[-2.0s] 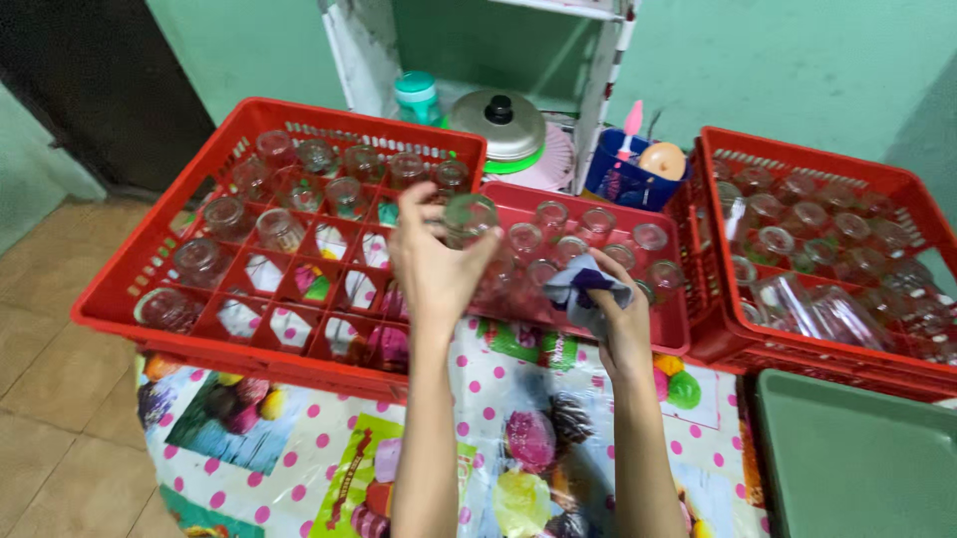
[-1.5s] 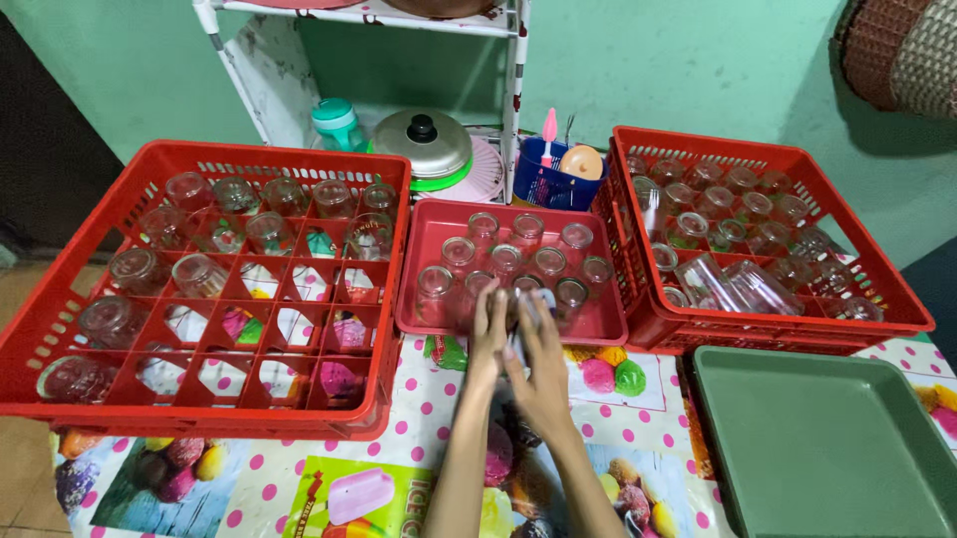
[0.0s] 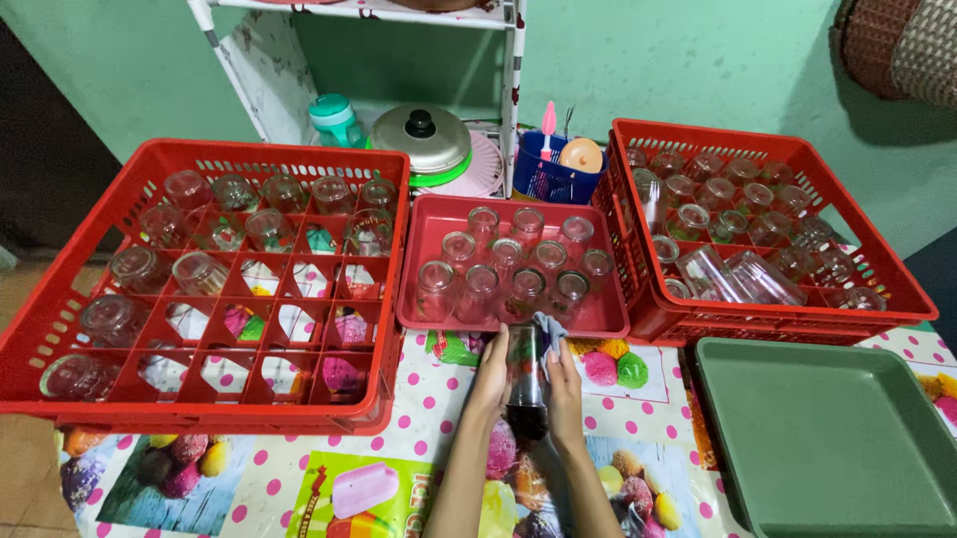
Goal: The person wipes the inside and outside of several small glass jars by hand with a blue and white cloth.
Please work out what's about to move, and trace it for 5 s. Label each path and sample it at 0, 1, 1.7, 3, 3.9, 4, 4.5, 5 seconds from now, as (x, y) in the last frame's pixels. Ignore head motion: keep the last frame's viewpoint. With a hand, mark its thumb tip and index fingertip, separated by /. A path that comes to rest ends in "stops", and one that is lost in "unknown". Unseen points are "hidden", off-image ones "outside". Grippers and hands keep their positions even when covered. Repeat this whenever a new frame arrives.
clear glass jar: (525, 366) (505, 337) (523, 354) (515, 327) (522, 352) (526, 351) stops
blue and white cloth: (550, 333) (516, 351) (533, 346) (553, 346) (522, 368) (524, 363) (529, 338) (528, 351)
left hand: (501, 330)/(524, 330) (488, 325)/(492, 324) (497, 320)/(511, 329) (513, 331)/(508, 315) (515, 340)/(539, 339) (519, 344)/(532, 338) (530, 349)/(526, 326) (524, 344)/(529, 330)
right hand: (554, 353)/(556, 332) (529, 376)/(514, 347) (552, 349)/(532, 341) (550, 368)/(535, 347) (559, 368)/(539, 348) (529, 365)/(520, 343) (488, 381)/(511, 348) (507, 388)/(523, 347)

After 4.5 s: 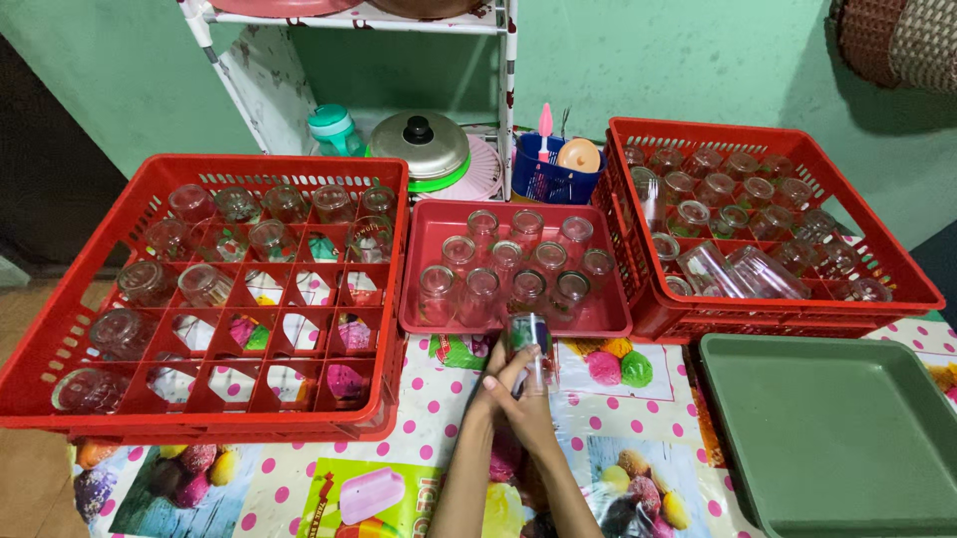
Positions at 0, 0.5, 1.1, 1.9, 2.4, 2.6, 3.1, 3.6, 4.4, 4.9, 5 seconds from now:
clear glass jar: (531, 351) (534, 349) (527, 355) (527, 330) (536, 361) (520, 361) (529, 345) stops
blue and white cloth: (531, 338) (531, 351) (553, 363) (488, 353) (581, 347) (557, 359) (534, 347) (515, 344) (533, 360) (518, 340) (520, 345)
left hand: (533, 349)/(528, 327) (527, 344)/(532, 330) (450, 326)/(505, 327) (488, 349)/(521, 350) (504, 339)/(514, 367) (478, 326)/(505, 361) (488, 334)/(506, 318) (517, 350)/(509, 324) stops
right hand: (491, 382)/(514, 348) (510, 388)/(526, 347) (534, 381)/(538, 365) (481, 386)/(480, 353) (594, 364)/(618, 338) (581, 358)/(562, 340) (532, 374)/(534, 347) (478, 391)/(502, 352) (583, 358)/(537, 340) (485, 382)/(506, 358) (497, 381)/(517, 341)

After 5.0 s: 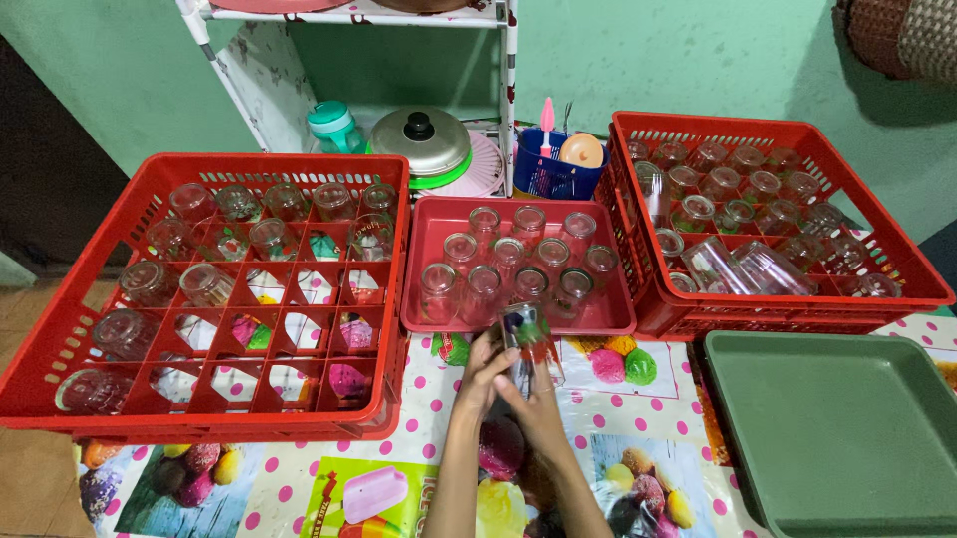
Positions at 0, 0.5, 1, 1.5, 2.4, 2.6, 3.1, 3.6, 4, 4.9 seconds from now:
clear glass jar: (532, 345) (517, 332) (499, 334) (527, 371) (536, 373) (519, 362) (511, 345) (510, 341) (490, 326) (512, 338)
blue and white cloth: (522, 344) (532, 364) (561, 341) (540, 323) (563, 327) (538, 332) (512, 361) (527, 342) (510, 357) (538, 356)
left hand: (515, 353)/(517, 325) (504, 341)/(498, 313) (472, 334)/(490, 324) (512, 339)/(539, 339) (522, 352)/(534, 335) (500, 341)/(518, 336) (490, 336)/(509, 328) (493, 332)/(502, 314) (480, 330)/(475, 316) (499, 336)/(506, 321)
right hand: (499, 380)/(519, 340) (524, 375)/(527, 347) (574, 345)/(562, 332) (546, 332)/(539, 309) (573, 345)/(561, 320) (543, 357)/(548, 320) (520, 371)/(504, 350) (538, 358)/(532, 327) (506, 379)/(510, 338) (554, 380)/(546, 332)

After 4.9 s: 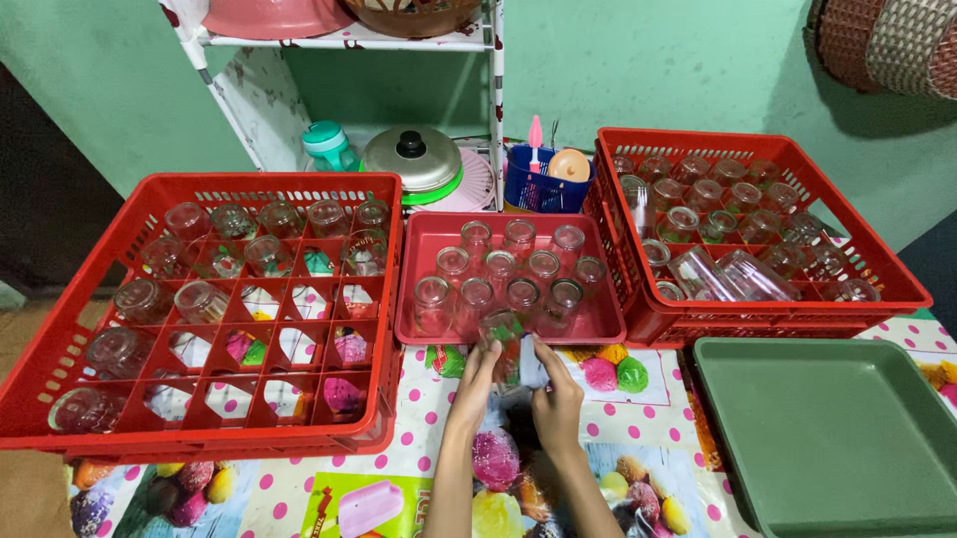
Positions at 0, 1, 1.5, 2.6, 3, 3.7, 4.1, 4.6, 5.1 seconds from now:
clear glass jar: (505, 348) (501, 338) (527, 360) (513, 364) (489, 345) (504, 383) (530, 346) (517, 375) (524, 381)
blue and white cloth: (531, 365) (533, 365) (520, 361) (510, 382) (526, 367) (522, 354) (507, 366) (558, 361) (540, 385)
left hand: (493, 347)/(499, 331) (487, 348)/(475, 324) (512, 360)/(514, 337) (495, 362)/(494, 331) (494, 365)/(483, 327) (492, 359)/(512, 352) (487, 360)/(513, 353) (496, 352)/(518, 362) (465, 338)/(530, 351)
right hand: (546, 388)/(538, 341) (525, 368)/(541, 356) (515, 379)/(512, 380) (521, 408)/(506, 372) (515, 380)/(511, 361) (511, 378)/(517, 349) (501, 396)/(502, 367) (568, 360)/(561, 342) (537, 395)/(535, 373)

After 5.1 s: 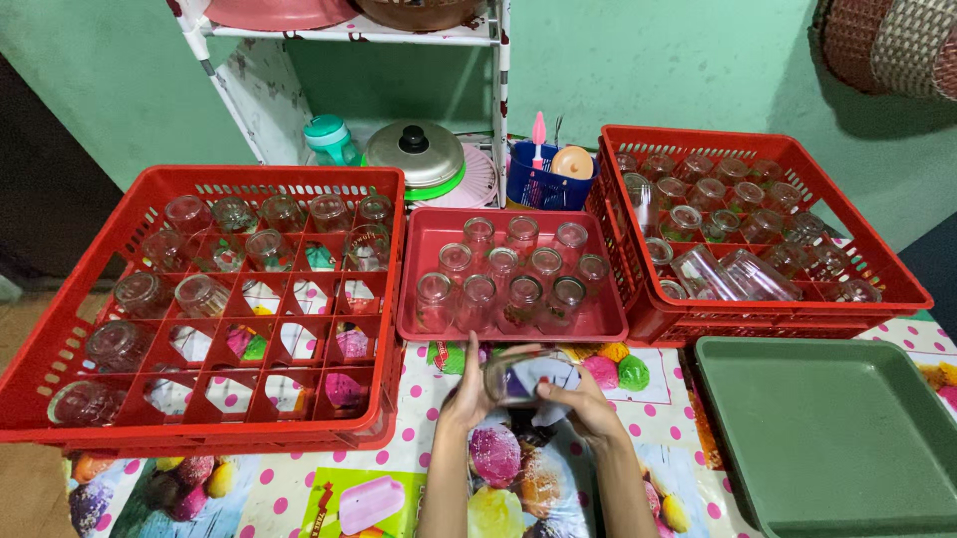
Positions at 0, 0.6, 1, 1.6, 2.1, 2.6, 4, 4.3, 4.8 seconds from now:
clear glass jar: (528, 377) (518, 359) (520, 361) (501, 348) (502, 342) (536, 384) (514, 386) (523, 372) (517, 351)
blue and white cloth: (544, 381) (518, 384) (508, 392) (502, 386) (541, 368) (552, 346) (537, 392) (544, 381) (505, 381)
left hand: (469, 334)/(534, 347) (513, 347)/(513, 337) (512, 353)/(516, 348) (482, 341)/(496, 341) (490, 348)/(489, 321) (539, 364)/(552, 354) (480, 348)/(508, 356) (432, 334)/(518, 346) (511, 350)/(512, 351)
right hand: (541, 391)/(538, 369) (491, 413)/(494, 372) (480, 433)/(500, 354) (497, 419)/(503, 363) (527, 379)/(530, 359) (547, 365)/(548, 336) (527, 419)/(530, 380) (524, 399)/(528, 385) (480, 412)/(503, 355)

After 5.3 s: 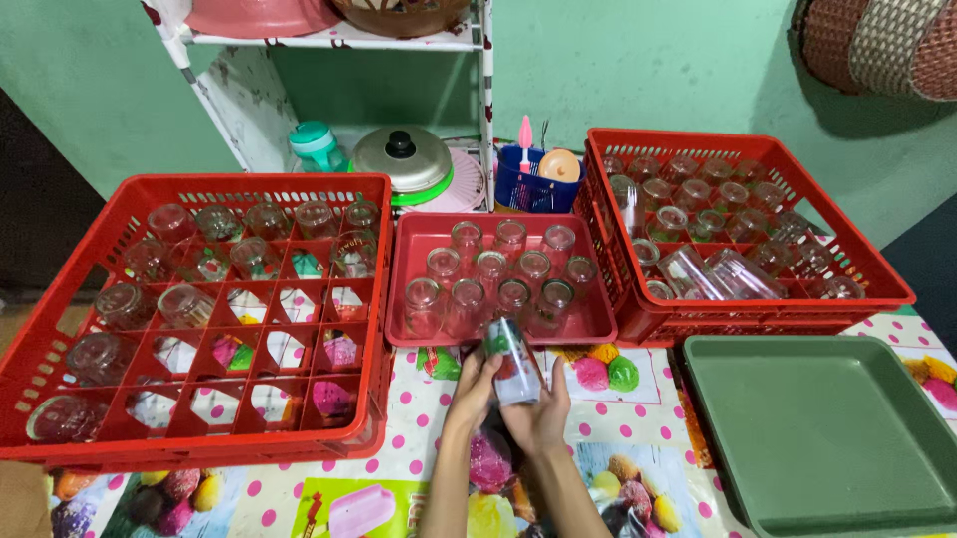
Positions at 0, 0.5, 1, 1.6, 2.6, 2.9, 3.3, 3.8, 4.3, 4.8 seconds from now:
clear glass jar: (511, 360) (507, 355) (503, 359) (469, 343) (494, 376) (498, 382) (487, 353) (508, 362) (487, 372) (489, 348)
blue and white cloth: (514, 378) (504, 369) (503, 369) (531, 382) (517, 342) (520, 331) (502, 361) (520, 317) (503, 329) (508, 349)
left hand: (498, 355)/(503, 336) (522, 375)/(512, 341) (515, 369)/(507, 344) (456, 340)/(457, 331) (475, 355)/(484, 339) (477, 362)/(490, 347) (462, 341)/(486, 340) (486, 350)/(499, 345) (474, 351)/(489, 343) (465, 346)/(487, 341)
right hand: (559, 363)/(515, 345) (472, 410)/(488, 370) (515, 396)/(500, 363) (543, 372)/(532, 352) (517, 360)/(519, 331) (527, 328)/(524, 312) (506, 382)/(503, 348) (526, 334)/(525, 308) (492, 355)/(495, 320) (516, 371)/(517, 342)

